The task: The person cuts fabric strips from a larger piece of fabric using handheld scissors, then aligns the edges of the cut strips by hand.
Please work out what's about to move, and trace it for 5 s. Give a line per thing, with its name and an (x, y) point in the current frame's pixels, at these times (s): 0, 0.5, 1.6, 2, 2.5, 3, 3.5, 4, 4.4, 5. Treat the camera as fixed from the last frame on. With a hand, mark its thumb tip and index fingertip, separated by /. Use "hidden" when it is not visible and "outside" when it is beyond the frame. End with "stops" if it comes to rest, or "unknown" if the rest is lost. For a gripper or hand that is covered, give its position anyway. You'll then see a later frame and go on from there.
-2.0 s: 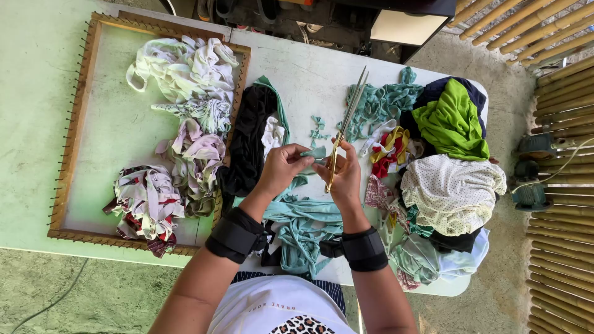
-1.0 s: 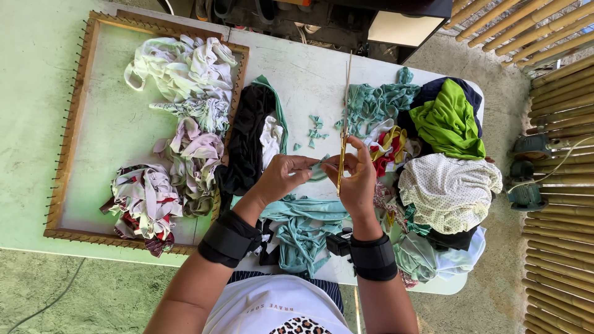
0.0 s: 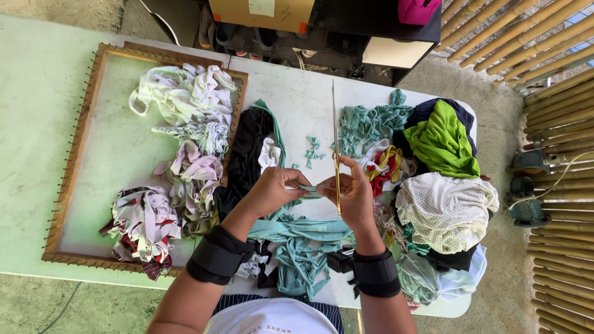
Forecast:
gold-handled scissors: (336, 151) (343, 144) (320, 177) (326, 169) (339, 144) (349, 147) (335, 153) (313, 181) (315, 180) (317, 171)
teal fabric strip: (311, 190) (313, 180) (300, 171) (304, 165) (311, 170) (312, 172) (302, 174) (296, 175) (297, 175) (303, 173)
left hand: (307, 193)/(310, 187) (314, 183)/(311, 179) (304, 157)/(305, 154) (303, 156)/(306, 153) (313, 172)/(308, 161) (313, 173)/(312, 169) (302, 168)/(302, 166) (295, 162)/(296, 158) (298, 160)/(298, 159) (305, 160)/(303, 161)
right hand: (321, 189)/(336, 160) (325, 178)/(341, 153) (313, 209)/(325, 185) (315, 197)/(327, 179) (321, 172)/(340, 150) (322, 175)/(346, 151) (317, 182)/(334, 159) (306, 217)/(318, 185) (308, 213)/(321, 187) (308, 198)/(318, 183)

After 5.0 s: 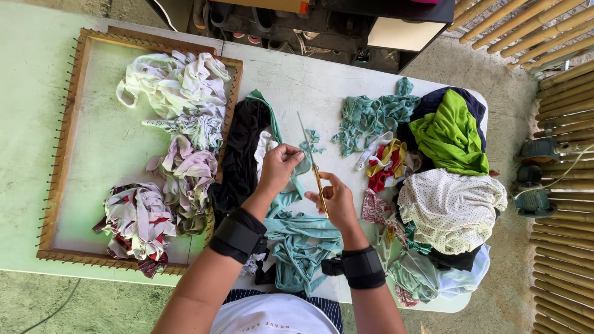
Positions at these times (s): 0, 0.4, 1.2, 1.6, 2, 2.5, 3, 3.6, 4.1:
gold-handled scissors: (315, 166) (336, 148) (388, 197) (356, 202) (316, 199) (324, 162) (304, 150) (324, 178) (365, 180)
teal fabric strip: (301, 168) (314, 176) (302, 214) (304, 219) hidden hidden hidden hidden hidden
teal fabric strip: (270, 109) (270, 109) (270, 109) (270, 109) (275, 131) (266, 130) (263, 160) (280, 197) (297, 218)
left hand: (302, 154)/(301, 155) (319, 176)/(318, 171) (243, 212)/(234, 212) (274, 197)/(272, 191) (282, 176)/(272, 155) (274, 148)/(263, 131) (273, 163)/(265, 146) (281, 166)/(272, 164) (293, 209)/(296, 195)
right hand: (305, 195)/(317, 178) (321, 182)/(335, 158) (371, 213)/(387, 197) (349, 218)/(359, 199) (320, 220)/(322, 206) (319, 187)/(325, 172) (298, 185)/(307, 156) (318, 212)/(327, 185) (347, 203)/(363, 177)

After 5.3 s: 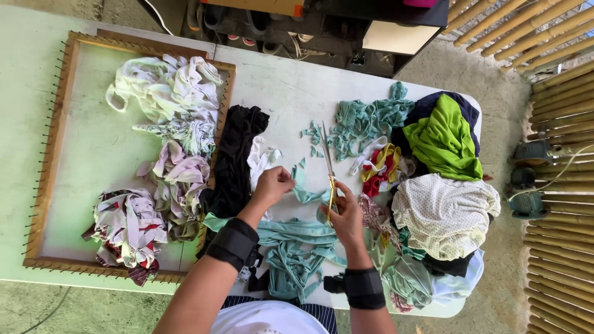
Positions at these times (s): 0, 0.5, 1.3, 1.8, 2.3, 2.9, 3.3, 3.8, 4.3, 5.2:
gold-handled scissors: (331, 175) (331, 165) (318, 184) (301, 196) (300, 192) (344, 179) (327, 184) (322, 191) (329, 229) (327, 237)
teal fabric strip: (308, 193) (301, 195) (297, 209) (292, 204) (290, 203) (285, 184) (282, 170) (277, 176) (279, 180) (284, 188)
left hand: (295, 181)/(289, 182) (284, 178)/(283, 184) (268, 213)/(274, 204) (274, 214)/(275, 212) (273, 212)/(274, 211) (275, 174)/(276, 172) (274, 170)/(281, 155) (269, 164)/(276, 164) (277, 190)/(287, 162) (281, 206)/(293, 169)
right hand: (320, 208)/(336, 183) (316, 193)/(332, 170) (319, 212)/(322, 189) (304, 220)/(306, 201) (301, 216)/(305, 196) (335, 192)/(342, 185) (324, 212)/(330, 191) (320, 228)/(324, 193) (345, 266)/(334, 233) (341, 272)/(329, 239)

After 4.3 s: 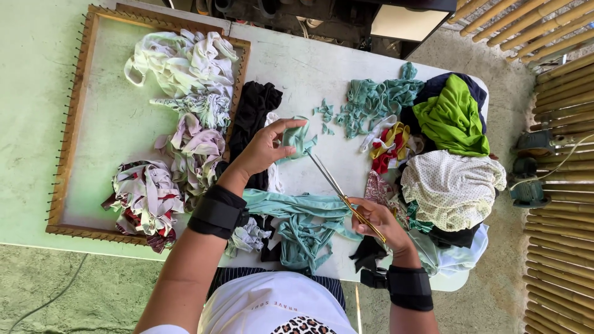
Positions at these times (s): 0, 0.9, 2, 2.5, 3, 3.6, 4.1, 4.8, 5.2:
gold-handled scissors: (342, 195) (339, 201) (327, 180) (328, 186) (326, 203) (345, 202) (346, 215) (336, 203) (333, 202)
teal fabric strip: (297, 142) (302, 149) (294, 135) (297, 150) (300, 148) (297, 159) (304, 163) (308, 179) (309, 171)
left hand: (295, 152)/(305, 124) (298, 167)/(311, 132) (290, 126)/(288, 121) (289, 140)/(276, 127) (298, 146)/(289, 154) (296, 161)/(300, 143) (307, 179)/(318, 156) (305, 202)/(321, 171) (312, 180)/(316, 167)
right hand: (357, 228)/(346, 200) (354, 232)/(341, 205) (340, 210)/(328, 185) (334, 213)/(332, 192) (330, 233)/(330, 206) (352, 234)/(349, 208) (360, 244)/(348, 219) (355, 230)/(338, 208) (345, 233)/(336, 206)

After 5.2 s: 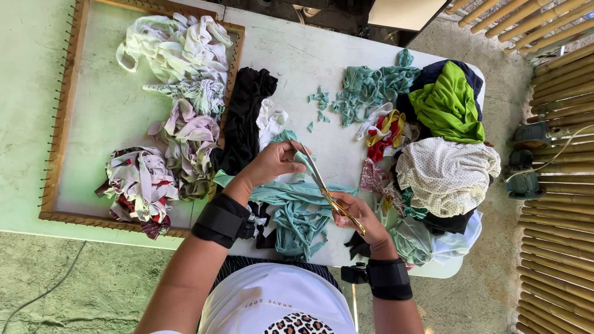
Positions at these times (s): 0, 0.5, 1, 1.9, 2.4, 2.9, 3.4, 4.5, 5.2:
gold-handled scissors: (324, 190) (327, 188) (327, 186) (324, 188) (324, 188) (321, 185) (321, 184) (331, 171) (323, 188)
left hand: (303, 168)/(307, 155) (301, 182)/(317, 149) (303, 166)/(313, 152) (298, 174)/(312, 160) (296, 172)/(310, 158) (299, 177)/(315, 163) (303, 175)/(315, 158) (293, 146)/(285, 153) (291, 140)/(293, 140)
right hand: (336, 221)/(328, 194) (340, 219)/(330, 192) (335, 218)/(327, 189) (337, 219)/(329, 194) (340, 218)/(326, 193) (332, 213)/(323, 189) (332, 216)/(322, 185) (332, 200)/(333, 179) (326, 216)/(323, 192)

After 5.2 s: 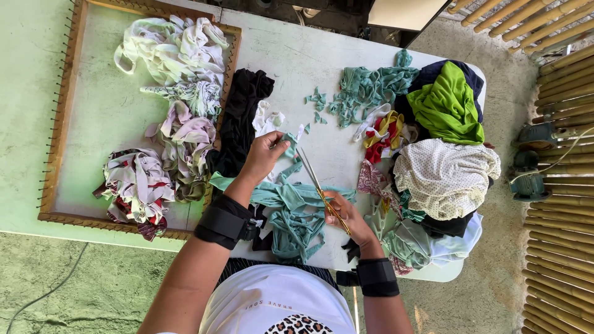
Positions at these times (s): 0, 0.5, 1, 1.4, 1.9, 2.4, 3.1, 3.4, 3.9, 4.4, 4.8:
gold-handled scissors: (320, 191) (323, 180) (320, 177) (320, 180) (321, 169) (335, 149) (329, 151) (314, 154) stops
teal fabric strip: (291, 162) (291, 164) (292, 164) (291, 164) (293, 165) (292, 157) (284, 140) (282, 140) (281, 149) (299, 165) (299, 159)
left hand: (289, 143)/(291, 143) (298, 153)/(298, 157) (295, 155)/(298, 158) (292, 153)/(292, 156) (298, 153)/(298, 154) (288, 128)/(287, 129) (239, 115)/(234, 115) (249, 120)/(245, 119) (250, 122)/(244, 122) (294, 150)/(300, 148) (307, 165)/(308, 153)
right hand: (323, 220)/(321, 195) (316, 219)/(322, 185) (316, 212)/(322, 184) (318, 214)/(324, 186) (318, 209)/(323, 183) (328, 189)/(338, 170) (334, 194)/(340, 178) (299, 191)/(305, 178) (300, 184)/(303, 181) (306, 162)/(309, 158) (309, 157)/(315, 151)

